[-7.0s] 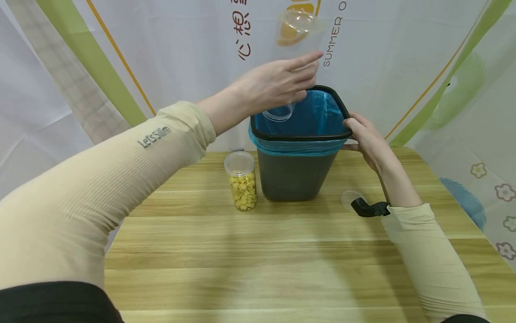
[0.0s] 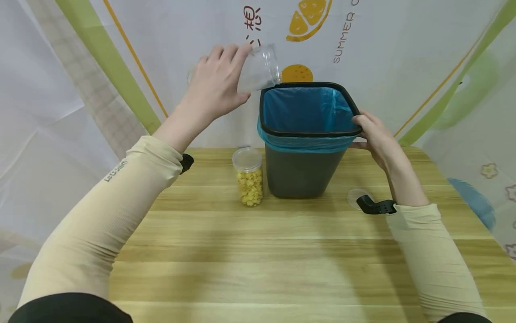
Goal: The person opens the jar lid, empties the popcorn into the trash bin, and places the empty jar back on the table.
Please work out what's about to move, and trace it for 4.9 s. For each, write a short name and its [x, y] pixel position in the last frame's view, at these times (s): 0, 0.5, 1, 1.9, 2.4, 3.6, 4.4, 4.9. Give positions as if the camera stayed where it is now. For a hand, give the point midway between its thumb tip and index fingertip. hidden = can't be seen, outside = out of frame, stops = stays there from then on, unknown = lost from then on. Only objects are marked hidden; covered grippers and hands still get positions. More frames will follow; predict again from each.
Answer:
empty clear plastic jar: [239, 72] [229, 87] [218, 106] [221, 144] [225, 152] [226, 156] stops
left hand: [246, 71] [227, 86] [215, 106] [217, 139] [221, 147] [222, 152] [215, 151] [218, 159]
right hand: [345, 115] [344, 115] [344, 113] [348, 118] [352, 120] [357, 133] [359, 133] [361, 133]

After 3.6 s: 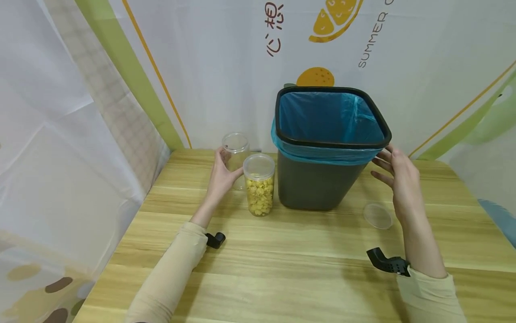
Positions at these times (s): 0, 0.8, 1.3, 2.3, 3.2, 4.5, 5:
clear jar of popcorn: [260, 187] [260, 187] [260, 187] [260, 187] [260, 186] [275, 189] [288, 189]
clear round jar lid: [259, 165] [259, 165] [259, 165] [259, 165] [259, 165] [288, 174] [306, 176]
left hand: [233, 156] [225, 156] [228, 165] [249, 182] [256, 182] [276, 192] [288, 192]
right hand: [383, 144] [386, 145] [388, 144] [394, 143] [402, 142] [416, 141] [414, 144]

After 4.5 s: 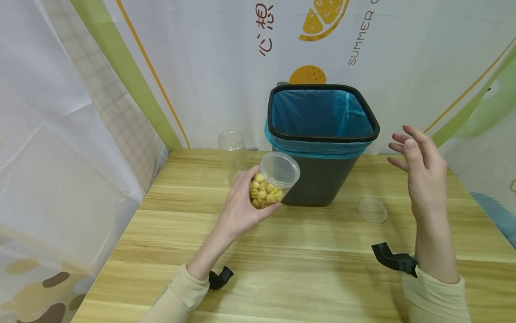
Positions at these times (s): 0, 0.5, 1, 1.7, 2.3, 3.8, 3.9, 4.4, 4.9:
clear jar of popcorn: [268, 184] [281, 183] [294, 186] [299, 186] [295, 188] stops
clear round jar lid: [280, 169] [297, 170] [317, 172] [333, 176] [333, 181] stops
left hand: [269, 187] [281, 187] [294, 187] [303, 186] [303, 188] stops
right hand: [402, 134] [399, 137] [385, 146] [341, 166] [328, 173] [332, 176] [332, 172] [325, 176] [327, 181]

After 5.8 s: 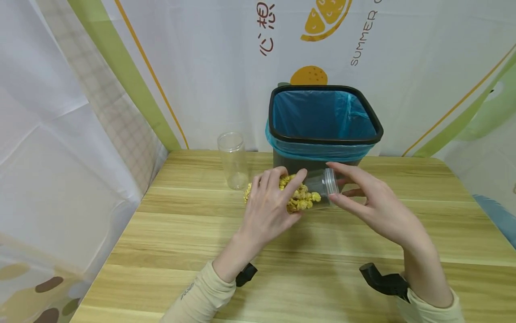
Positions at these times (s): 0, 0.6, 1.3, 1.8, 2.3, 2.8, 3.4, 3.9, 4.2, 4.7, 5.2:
clear round jar lid: [332, 186] [331, 186] [331, 187] [331, 186] [332, 187] [339, 185] [350, 189] [356, 193] [364, 198] [382, 196] [396, 198]
right hand: [325, 181] [327, 176] [324, 178] [326, 185] [327, 188] [335, 187] [344, 190] [350, 193] [355, 194] [372, 194] [383, 195]

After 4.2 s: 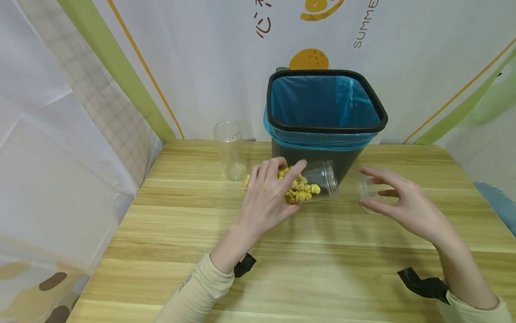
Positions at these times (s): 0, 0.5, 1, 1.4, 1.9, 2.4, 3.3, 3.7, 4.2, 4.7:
clear jar of popcorn: [290, 182] [290, 181] [289, 181] [288, 180] [289, 180] [288, 180] [287, 179] [291, 179] [292, 175] [291, 165]
clear round jar lid: [367, 190] [385, 188] [398, 189] [406, 194] [411, 202] [409, 206] [407, 208] [412, 211] stops
left hand: [299, 183] [298, 182] [298, 181] [297, 181] [298, 182] [296, 180] [295, 180] [297, 180] [300, 175] [299, 166]
right hand: [357, 186] [374, 185] [385, 186] [393, 191] [398, 198] [399, 203] [396, 206] [399, 192] [405, 168] [408, 142]

